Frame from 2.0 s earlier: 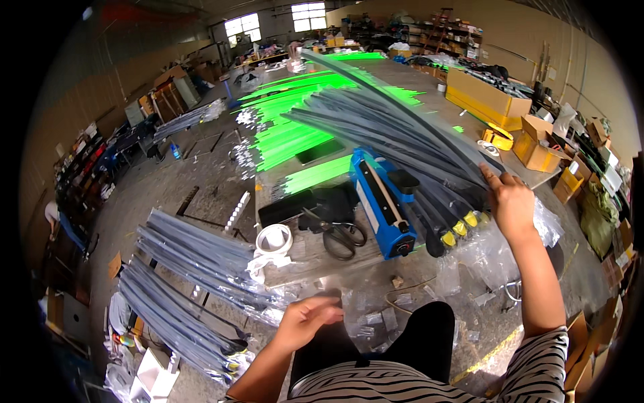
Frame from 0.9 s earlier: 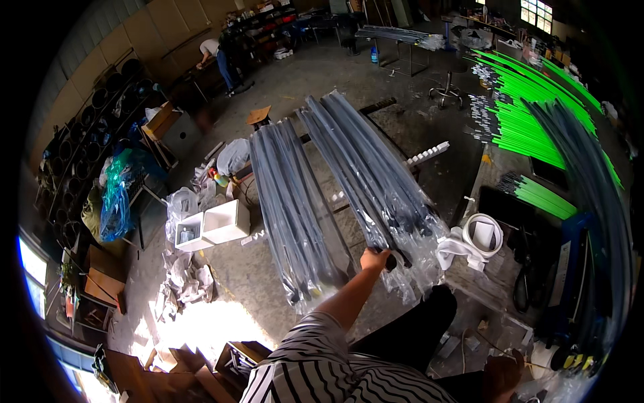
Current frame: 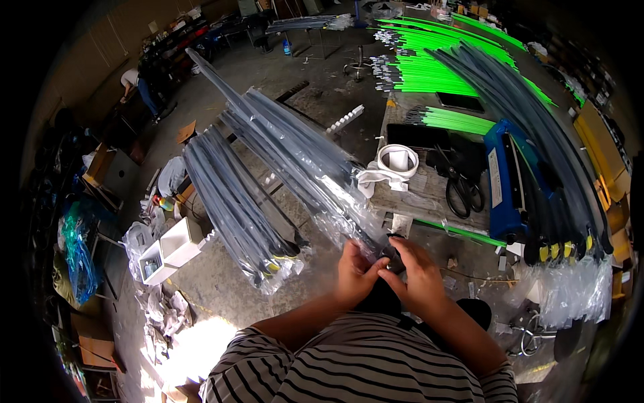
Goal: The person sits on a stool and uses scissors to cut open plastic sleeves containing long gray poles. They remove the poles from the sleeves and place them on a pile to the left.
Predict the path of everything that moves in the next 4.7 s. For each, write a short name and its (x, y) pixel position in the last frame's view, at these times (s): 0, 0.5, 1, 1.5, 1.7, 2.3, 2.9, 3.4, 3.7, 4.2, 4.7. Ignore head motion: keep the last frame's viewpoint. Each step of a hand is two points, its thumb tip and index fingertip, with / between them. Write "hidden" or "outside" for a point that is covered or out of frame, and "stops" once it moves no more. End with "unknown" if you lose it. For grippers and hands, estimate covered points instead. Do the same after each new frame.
gray pole in clear sleeve, dark head: (292, 166) (302, 145) (326, 151) (344, 155) (366, 185) (381, 214) (387, 212) (421, 161) (420, 151) (407, 150) (410, 152)
left hand: (384, 259)/(373, 241) (272, 163)/(301, 158) (360, 184)/(363, 188) (409, 229)/(409, 226) (393, 206)/(389, 207) (312, 172)/(318, 165) (312, 173)/(319, 165) (361, 140)/(365, 139) (378, 137)/(380, 137) (381, 137)/(381, 138) (384, 137)/(383, 139)
right hand: (391, 272)/(397, 249) (440, 316)/(438, 310) (448, 325)/(443, 320) (446, 319)/(441, 314) (473, 298)/(457, 289) (529, 289)/(521, 290) (524, 278)/(518, 285) (553, 206)/(553, 217) (547, 191)/(550, 200) (562, 202)/(568, 181) (542, 224)/(543, 209)

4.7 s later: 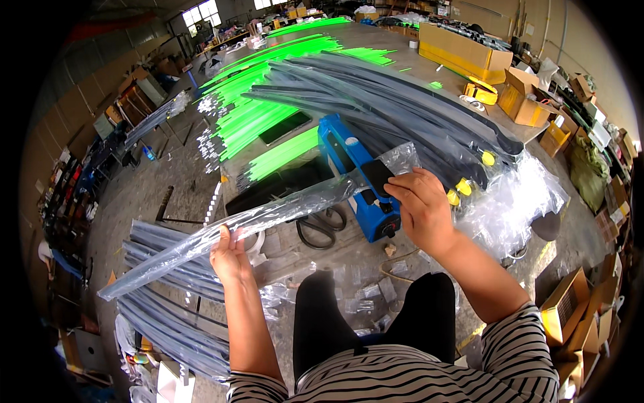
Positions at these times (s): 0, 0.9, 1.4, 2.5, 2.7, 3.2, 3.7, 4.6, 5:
gray pole in clear sleeve, dark head: (252, 222) (245, 226) (223, 304) hidden hidden hidden hidden hidden hidden
gray pole in clear sleeve, large black head: hidden hidden hidden (193, 289) (187, 294) (161, 298) (165, 285) (247, 311) (239, 296)
left hand: (221, 227)/(223, 228) (215, 236)/(217, 236) (197, 293)/(201, 277) (245, 299)/(246, 303) (240, 305)/(241, 307) (289, 329)/(285, 323) (157, 305)/(174, 292) (191, 303)/(194, 294) (188, 301)/(191, 297)
right hand: (407, 199)/(394, 187) (429, 206)/(417, 185) (367, 318)/(333, 293) (391, 288)/(378, 290) (369, 301)/(360, 300) (284, 341)/(273, 325) (371, 331)/(371, 324) (423, 284)/(417, 276) (460, 247)/(441, 246)

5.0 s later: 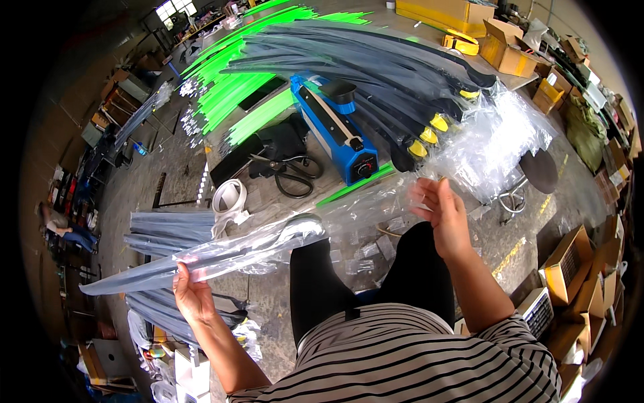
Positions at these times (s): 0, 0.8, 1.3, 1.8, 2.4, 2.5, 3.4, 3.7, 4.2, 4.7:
gray pole in clear sleeve, large black head: (226, 257) (222, 211) (225, 178) (229, 181) (232, 186) (232, 186) (216, 209) (194, 228) (365, 17) hidden
left hand: (178, 268)/(180, 263) (180, 230)/(185, 225) (201, 195)/(206, 193) (206, 191)/(211, 188) (209, 195)/(213, 192) (209, 194)/(214, 192) (185, 221)/(190, 221) (184, 226)/(191, 227) (197, 255)/(200, 254) (247, 260)/(252, 264)
right hand: (440, 182)/(422, 184) (394, 123)/(394, 128) (387, 79)/(388, 72) (375, 117)/(351, 98) (373, 134)/(359, 127) (373, 134)/(359, 128) (408, 150)/(397, 123) (341, 242)/(295, 212) (476, 64)/(462, 43) unknown

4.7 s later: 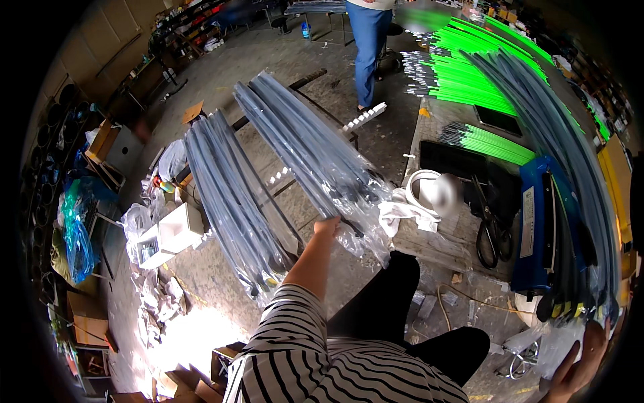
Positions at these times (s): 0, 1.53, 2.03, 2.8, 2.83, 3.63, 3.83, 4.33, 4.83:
gray pole in clear sleeve, yellow and black head: (297, 171) (346, 203) (368, 212) (380, 221) (384, 225) (400, 274) (339, 232) (334, 233) (388, 278)
left hand: (341, 216)/(340, 221) (369, 227)/(378, 231) (408, 263)/(416, 257) (422, 272)/(424, 258) (422, 269)/(423, 256) (294, 202)/(311, 192) (286, 204)/(300, 192) (277, 205)/(293, 190) (283, 205)/(296, 191)

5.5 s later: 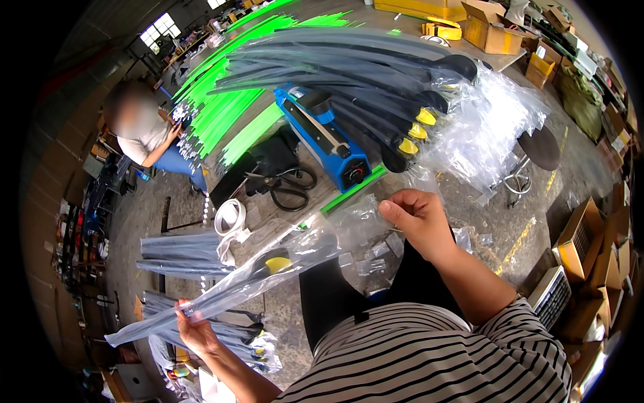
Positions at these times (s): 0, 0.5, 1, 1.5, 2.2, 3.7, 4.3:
gray pole in clear sleeve, yellow and black head: (221, 297) (216, 293) (212, 257) (213, 208) (229, 201) (214, 236) (196, 286)
black-handled scissors: (283, 184) (283, 184) (283, 184) (283, 184) (283, 184) (283, 184) (280, 199)
left hand: (178, 316)/(177, 301) (181, 308)/(180, 296) (182, 276)/(187, 267) (197, 224)/(202, 219) (203, 215)/(208, 210) (185, 251)/(189, 243) (168, 310)/(164, 300)
right hand: (385, 205)/(384, 211) (423, 170)/(415, 169) (379, 140)/(387, 153) (368, 87)/(369, 72) (355, 119)/(332, 104) (356, 180)/(355, 180) (294, 206)/(300, 194)

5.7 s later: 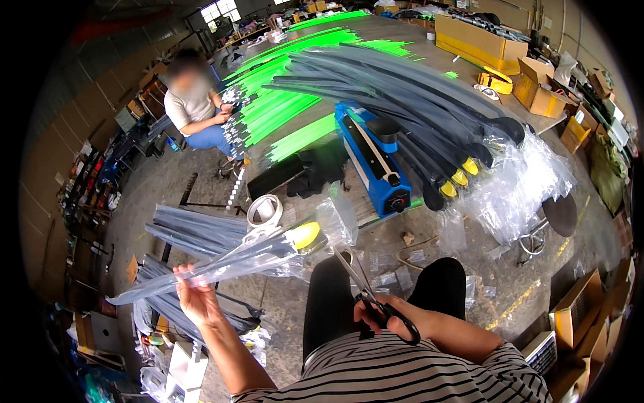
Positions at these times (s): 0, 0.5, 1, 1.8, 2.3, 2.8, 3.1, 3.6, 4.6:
gray pole in clear sleeve, yellow and black head: (229, 266) (229, 272) (231, 274) (232, 274) (233, 274) (233, 277) (236, 280) (239, 282) (202, 280)
black-handled scissors: (370, 297) (380, 298) (382, 292) (384, 293) (383, 288) (385, 287) (386, 285) (387, 282) (417, 286)
left hand: (179, 281)/(176, 267) (184, 282)/(179, 267) (182, 282)/(179, 271) (182, 281)/(180, 271) (181, 281)/(180, 272) (185, 282)/(183, 272) (188, 282)/(185, 272) (190, 283)/(187, 272) (221, 285)/(215, 290)
right hand: (393, 325)/(360, 318) (384, 328)/(358, 306) (378, 321)/(378, 303) (378, 325)/(380, 305) (373, 316)/(385, 309) (375, 315)/(388, 305) (375, 308)/(388, 305) (376, 303)/(388, 301) (435, 280)/(433, 301)

